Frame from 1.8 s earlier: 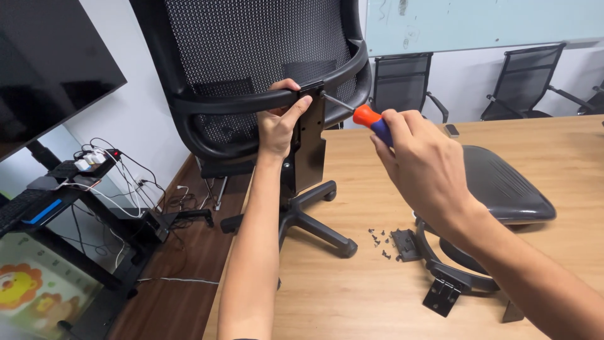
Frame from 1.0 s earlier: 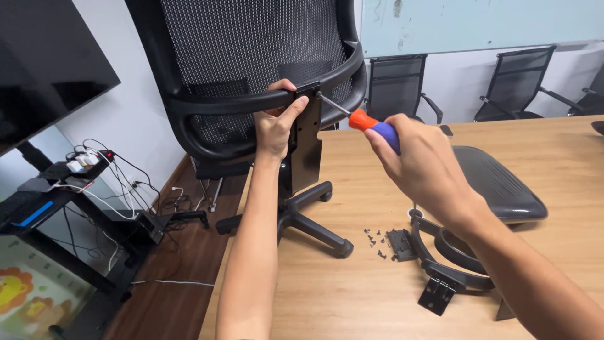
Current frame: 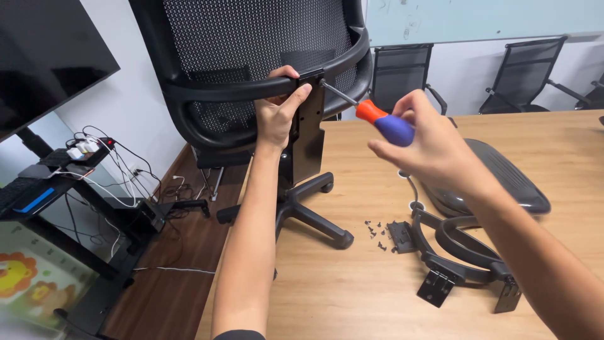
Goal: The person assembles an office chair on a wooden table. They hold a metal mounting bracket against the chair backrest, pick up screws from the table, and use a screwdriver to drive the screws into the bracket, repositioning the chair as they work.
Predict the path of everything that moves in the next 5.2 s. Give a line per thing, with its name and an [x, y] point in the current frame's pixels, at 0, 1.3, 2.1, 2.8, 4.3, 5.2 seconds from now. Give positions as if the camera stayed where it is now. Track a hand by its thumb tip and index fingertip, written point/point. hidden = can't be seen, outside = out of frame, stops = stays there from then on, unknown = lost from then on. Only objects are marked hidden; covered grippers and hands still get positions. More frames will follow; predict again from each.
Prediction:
orange and blue screwdriver: [370, 111] [370, 106] [368, 107] [363, 110] [362, 101] [367, 110]
right hand: [377, 132]/[395, 118] [388, 111]/[394, 112] [383, 116]/[393, 108] [383, 121]/[388, 117] [371, 121]/[390, 101] [379, 117]/[395, 110]

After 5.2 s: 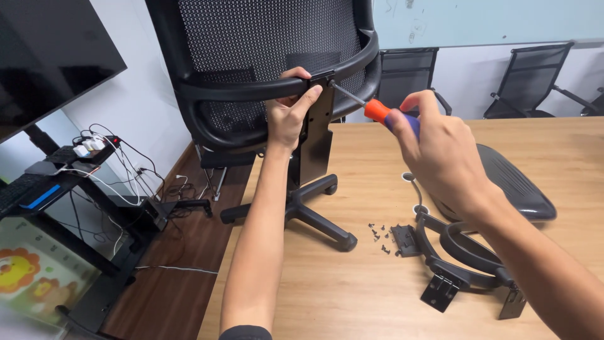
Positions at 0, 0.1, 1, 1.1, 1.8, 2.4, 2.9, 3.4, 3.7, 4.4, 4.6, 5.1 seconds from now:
right hand: [389, 118]/[405, 112] [381, 135]/[405, 112] [382, 137]/[398, 111] [377, 133]/[395, 114] [381, 130]/[392, 107] [381, 136]/[398, 115] [380, 125]/[400, 110] [386, 114]/[395, 116] [373, 134]/[392, 115] [372, 127]/[394, 121] [374, 128]/[391, 128] [383, 128]/[392, 124]

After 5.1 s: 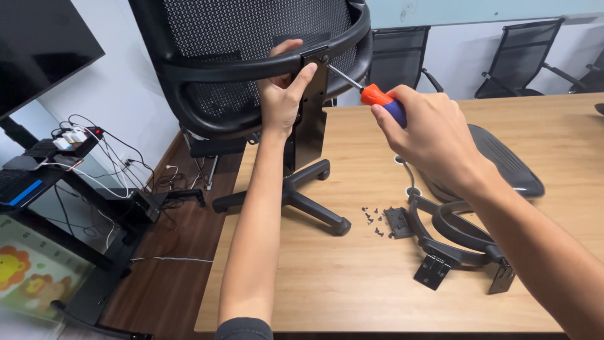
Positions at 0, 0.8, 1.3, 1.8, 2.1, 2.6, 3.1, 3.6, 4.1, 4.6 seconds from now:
orange and blue screwdriver: [374, 95] [399, 130] [395, 220] [390, 261] [388, 261] [389, 229] [382, 178] [332, 102] [316, 90] [310, 76]
black mesh office chair: [272, 89] [259, 122] [259, 122] [259, 122] [259, 122] [259, 122] [259, 122] [259, 122] [250, 106] [248, 107]
small black screw: [325, 59] [311, 69] stops
small black screw: [378, 232] [378, 232] [378, 232] [379, 234] [370, 234] [383, 217] [370, 160] [303, 106] [281, 95] hidden
left hand: [315, 67]/[302, 42] [349, 161]/[351, 153] [362, 229]/[364, 226] [377, 252]/[376, 242] [371, 251]/[372, 250] [381, 228]/[381, 227] [363, 174]/[366, 168] [288, 109]/[273, 95] [295, 91]/[284, 60] [295, 89]/[294, 83]
right hand: [375, 108]/[384, 104] [401, 139]/[410, 140] [394, 226]/[403, 228] [383, 265]/[391, 263] [383, 266]/[391, 265] [383, 231]/[387, 230] [365, 176]/[369, 165] [313, 104]/[318, 95] [297, 92]/[303, 83] [295, 84]/[302, 75]

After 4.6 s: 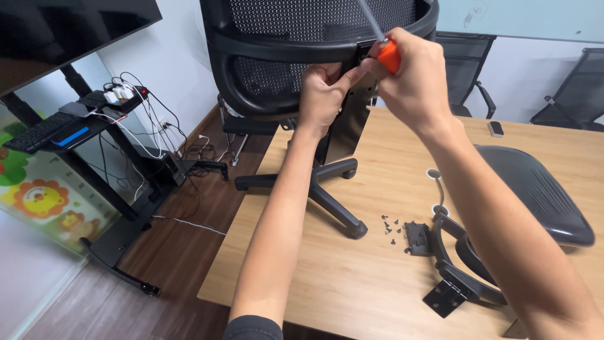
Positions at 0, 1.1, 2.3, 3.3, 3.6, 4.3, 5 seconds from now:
orange and blue screwdriver: [388, 54] [431, 104] [369, 280] [396, 264] [413, 265] [410, 259] [388, 220]
black mesh office chair: [311, 80] [313, 82] [308, 146] stops
small black screw: [393, 242] [393, 242] [393, 242] [393, 242] [393, 242] [395, 245] [359, 189]
left hand: [367, 67]/[366, 60] [371, 63]/[366, 41] [314, 255]/[314, 239] [357, 259]/[361, 249] [386, 256]/[390, 248] [395, 252]/[396, 251] [359, 195]/[359, 192]
right hand: [369, 61]/[379, 52] [420, 120]/[426, 80] [359, 281]/[365, 286] [387, 265]/[394, 269] [406, 266]/[413, 267] [404, 260]/[411, 260] [378, 222]/[383, 214]

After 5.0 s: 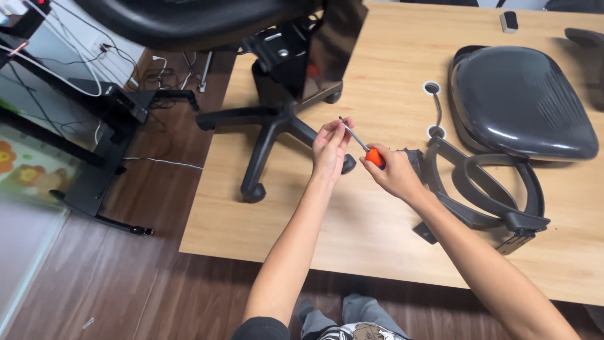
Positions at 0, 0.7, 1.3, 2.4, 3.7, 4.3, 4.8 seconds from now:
orange and blue screwdriver: [374, 157] [379, 146] [484, 35] outside outside outside outside
black mesh office chair: [264, 57] [264, 57] [264, 57] outside [290, 2] stops
small black screw: [341, 119] [336, 87] outside outside outside outside outside
left hand: [341, 126]/[341, 122] [339, 101]/[342, 90] outside outside outside outside outside
right hand: [362, 160]/[368, 149] [357, 155]/[362, 130] [465, 48]/[509, 28] [545, 12]/outside outside [565, 15]/outside [590, 19]/outside

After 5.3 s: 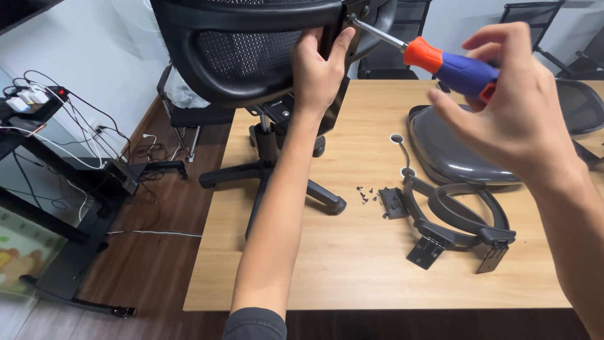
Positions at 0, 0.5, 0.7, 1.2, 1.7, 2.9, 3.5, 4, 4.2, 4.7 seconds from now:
orange and blue screwdriver: [425, 55] [422, 52] [424, 54] [430, 43] [416, 53] [415, 59] [413, 54] [407, 54] [405, 56] [396, 56]
black mesh office chair: [272, 85] [273, 87] [272, 87] [273, 87] [263, 87] [254, 87] stops
small black screw: [352, 19] [353, 17] [354, 19] [355, 16] [348, 18] [346, 18] [341, 21] [334, 22] [340, 19] [329, 20]
right hand: [434, 90]/[467, 52] [464, 55]/[470, 50] [444, 97]/[490, 51] [485, 41]/[478, 80] [432, 85]/[445, 57] [453, 52]/[446, 64] [437, 68]/[456, 62] [424, 84]/[451, 57] [448, 64]/[453, 67] [410, 84]/[426, 55]

